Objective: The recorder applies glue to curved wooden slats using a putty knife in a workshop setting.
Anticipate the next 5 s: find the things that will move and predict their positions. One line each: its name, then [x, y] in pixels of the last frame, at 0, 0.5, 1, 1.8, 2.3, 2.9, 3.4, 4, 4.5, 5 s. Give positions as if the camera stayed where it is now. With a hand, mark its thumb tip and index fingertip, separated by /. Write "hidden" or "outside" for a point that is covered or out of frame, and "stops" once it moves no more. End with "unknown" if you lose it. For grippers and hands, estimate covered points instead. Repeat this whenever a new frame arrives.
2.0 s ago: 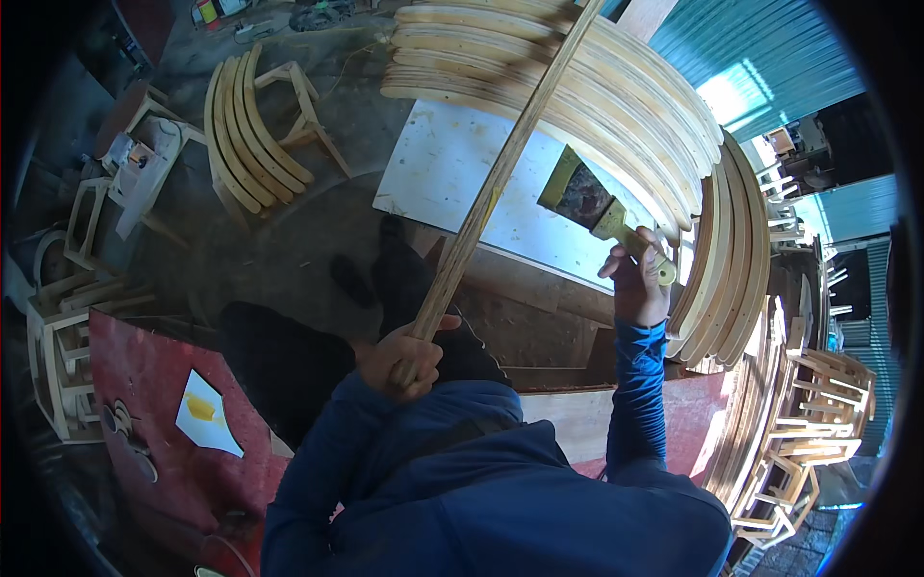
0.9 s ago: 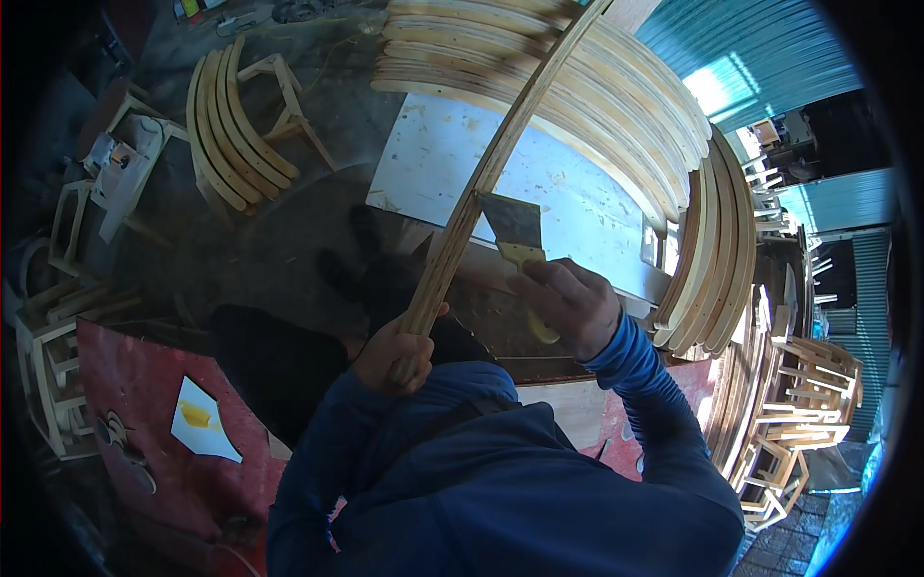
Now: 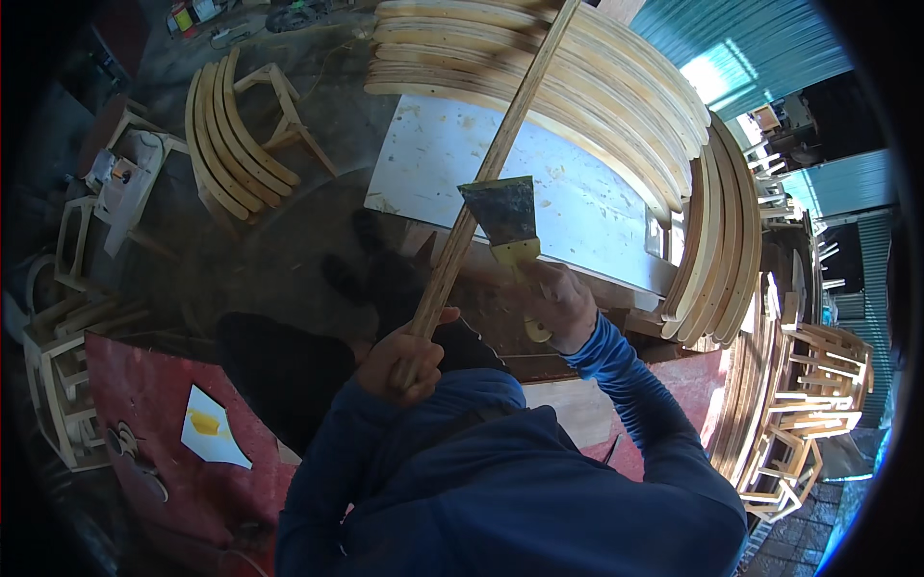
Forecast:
long curved wooden slat: [491, 166] [493, 169] [488, 171] [484, 171] [482, 172] stops
putty knife with yellow handle: [515, 250] [549, 248] [530, 242] [536, 251] [559, 231] [546, 215] [514, 291] [518, 295] [498, 264] [518, 291]
left hand: [425, 345]/[452, 314] [431, 346]/[454, 314] [427, 347]/[450, 314] [436, 350]/[448, 312] [436, 346]/[446, 312] [412, 313]/[432, 311] [397, 308]/[439, 305] stops
right hand: [530, 310]/[514, 290] [563, 311]/[550, 283] [553, 307]/[535, 277] [564, 301]/[553, 268] [602, 235]/[594, 219] [588, 171]/[572, 173] [546, 346]/[529, 325] [564, 345]/[540, 322] [512, 330]/[497, 306] [545, 350]/[523, 333]

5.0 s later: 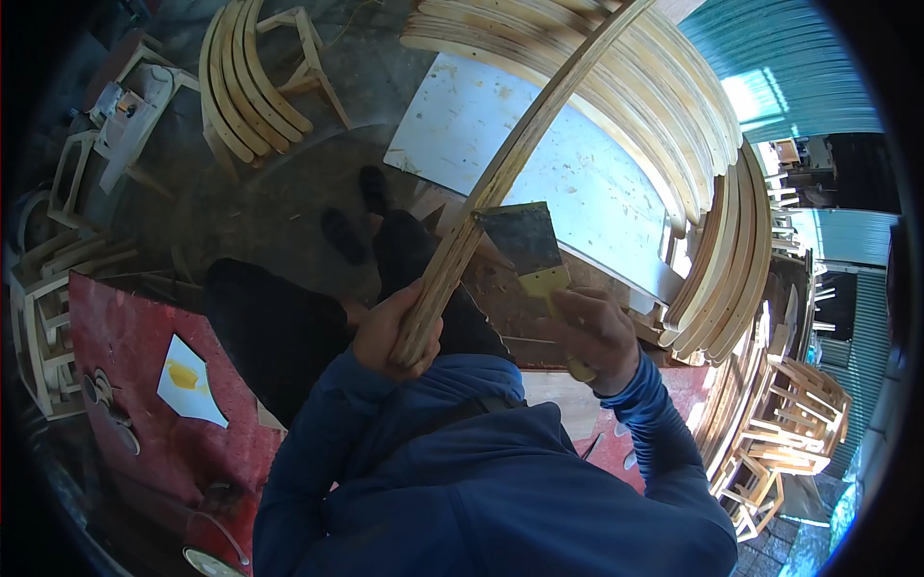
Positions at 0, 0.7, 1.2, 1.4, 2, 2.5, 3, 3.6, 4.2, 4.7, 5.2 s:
putty knife with yellow handle: [543, 278] [602, 232] [560, 160] [551, 225] [560, 244] [547, 249] [577, 194] [545, 248] [536, 290] [570, 263] [588, 184]
left hand: [412, 279]/[457, 282] [409, 275]/[440, 299] [415, 277]/[440, 285] [411, 272]/[438, 283] [406, 277]/[445, 280] [405, 277]/[445, 278] [406, 274]/[437, 307] [406, 276]/[447, 278] [406, 277]/[450, 279] [399, 279]/[440, 276] [400, 279]/[441, 273]
right hand: [560, 345]/[543, 324] [657, 242]/[647, 220] [592, 110]/[577, 119] [586, 169]/[566, 177] [581, 306]/[575, 270] [566, 312]/[552, 279] [595, 230]/[593, 207] [566, 298]/[560, 269] [563, 332]/[553, 304] [592, 283]/[590, 257] [608, 219]/[613, 202]

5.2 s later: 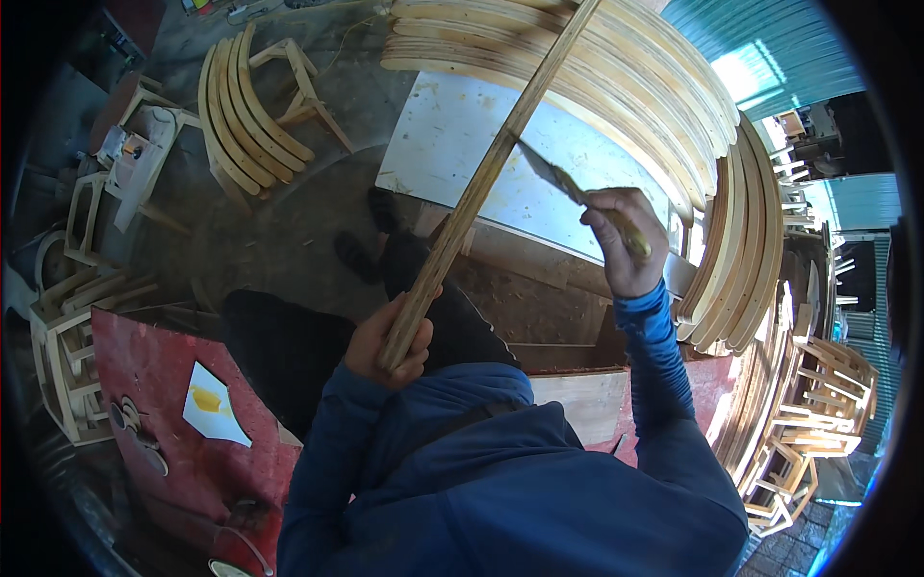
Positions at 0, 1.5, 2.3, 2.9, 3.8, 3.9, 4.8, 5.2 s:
long curved wooden slat: [498, 153] [478, 170] [458, 185] [470, 160] [443, 188] [442, 187] [448, 193] [447, 192]
putty knife with yellow handle: [569, 185] [575, 229] [586, 199] [584, 192] [620, 120] [618, 114] [606, 80] [629, 69]
left hand: [398, 297]/[438, 288] [376, 320]/[409, 313] [340, 368]/[368, 357] [341, 372]/[363, 360] [300, 452]/[319, 431] [300, 450]/[318, 430] [297, 451]/[320, 431] [299, 452]/[325, 431]
right hand: [594, 218]/[597, 200] [640, 249]/[617, 230] [618, 233]/[620, 220] [610, 215]/[625, 214] [648, 153]/[655, 147] [649, 143]/[656, 137] [637, 98]/[641, 93] [660, 78]/[661, 73]

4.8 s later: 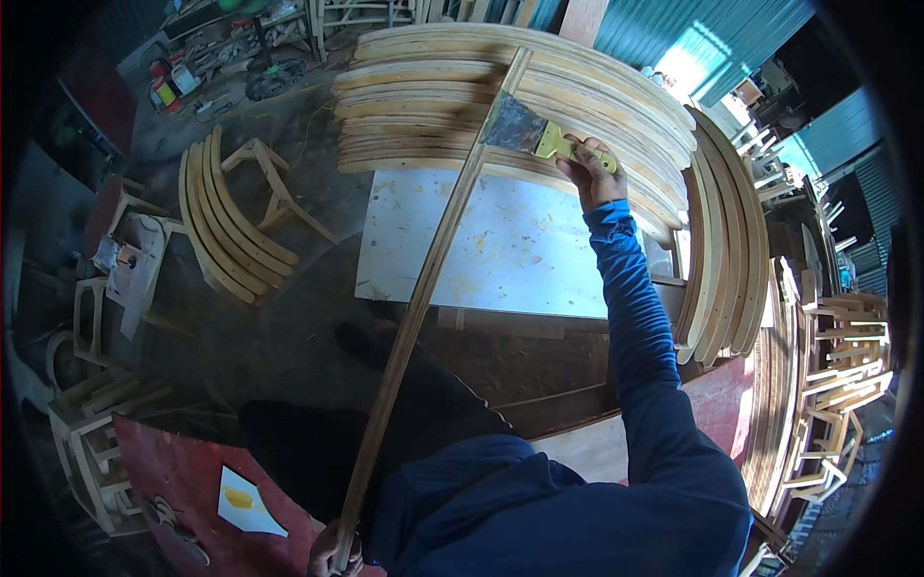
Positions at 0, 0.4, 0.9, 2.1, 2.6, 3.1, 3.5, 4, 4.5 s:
long curved wooden slat: [426, 284] [424, 286] [425, 282] [419, 280] [407, 278] [422, 284] [420, 283] stops
putty knife with yellow handle: [549, 140] [566, 127] [511, 186] [509, 185] [502, 185] [529, 149] [516, 176] [574, 161] [534, 138]
left hand: [329, 538]/[348, 517] [331, 539]/[353, 517] [334, 534]/[346, 513] [335, 528]/[344, 512] [351, 531]/[343, 513] [333, 526]/[345, 511] [320, 528]/[340, 510] [309, 521]/[337, 510] [292, 523]/[328, 520]
right hand: [583, 150]/[586, 142] [598, 127]/[598, 119] [517, 239]/[503, 217] [511, 216]/[491, 200] [512, 194]/[493, 181] [544, 194]/[528, 176] [528, 226]/[510, 211] [616, 157]/[611, 150] [566, 127]/[560, 127]

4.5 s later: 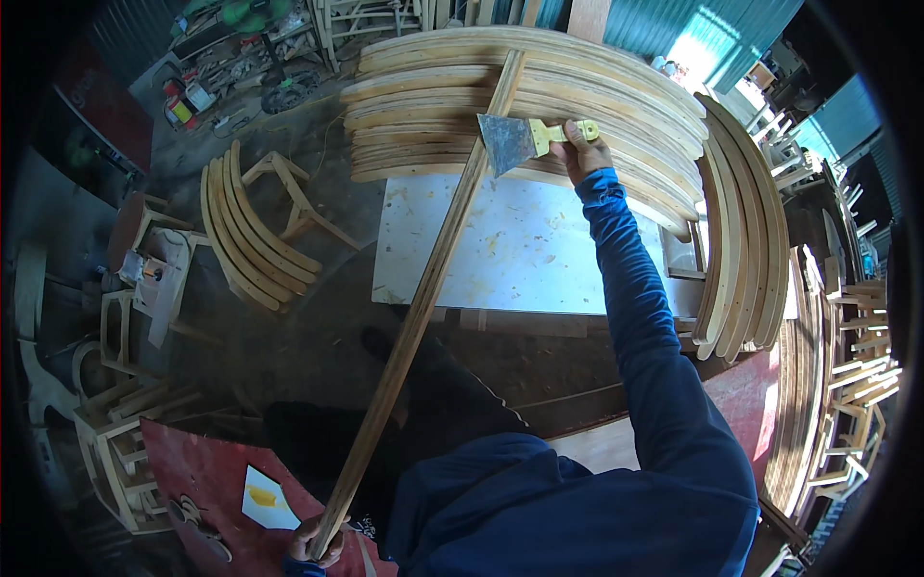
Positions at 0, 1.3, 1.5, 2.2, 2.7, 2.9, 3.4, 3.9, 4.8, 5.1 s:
long curved wooden slat: [430, 286] [429, 293] [429, 294] [426, 296] [424, 297] [424, 298] [423, 300] stops
putty knife with yellow handle: [539, 137] [534, 165] [532, 171] [532, 171] [484, 221] [477, 255] [473, 256] [487, 246] [503, 228] [533, 160]
left hand: [311, 520]/[346, 517] [337, 519]/[359, 510] [339, 520]/[360, 510] [338, 520]/[360, 512] [340, 520]/[358, 512] [340, 521]/[358, 514] [343, 522]/[360, 516] [344, 522]/[361, 516] [345, 523]/[362, 516] [337, 521]/[361, 513]
right hand: [569, 124]/[564, 124] [554, 168]/[553, 152] [557, 168]/[554, 156] [539, 187]/[530, 169] [493, 254]/[475, 231] [491, 292]/[472, 273] [493, 285]/[470, 270] [501, 282]/[479, 267] [518, 237]/[507, 219] [552, 178]/[551, 159]

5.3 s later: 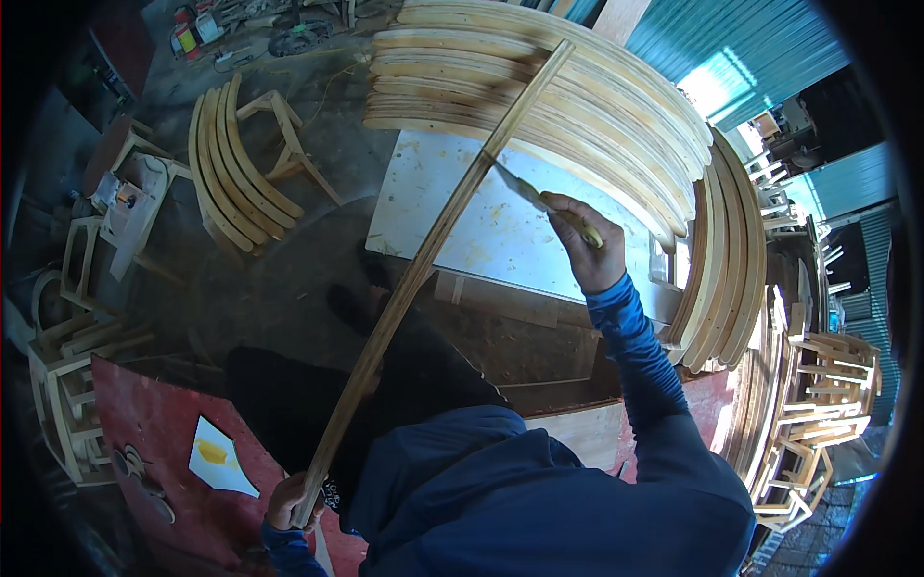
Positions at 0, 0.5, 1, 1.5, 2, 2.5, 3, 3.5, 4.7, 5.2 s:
long curved wooden slat: [420, 264] [418, 269] [414, 270] [418, 265] [423, 261] [422, 262] [417, 267] [415, 272] [419, 261] [441, 244]
putty knife with yellow handle: [539, 199] [523, 201] [530, 205] [505, 226] [544, 191] [544, 201] [512, 219] [518, 221] [482, 234] [602, 132]
right hand: [553, 219]/[550, 199] [549, 244]/[535, 226] [556, 254]/[535, 231] [530, 268]/[507, 249] [557, 214]/[559, 198] [588, 218]/[580, 200] [540, 261]/[526, 248] [549, 271]/[531, 247] [487, 281]/[476, 262] [622, 151]/[624, 139]

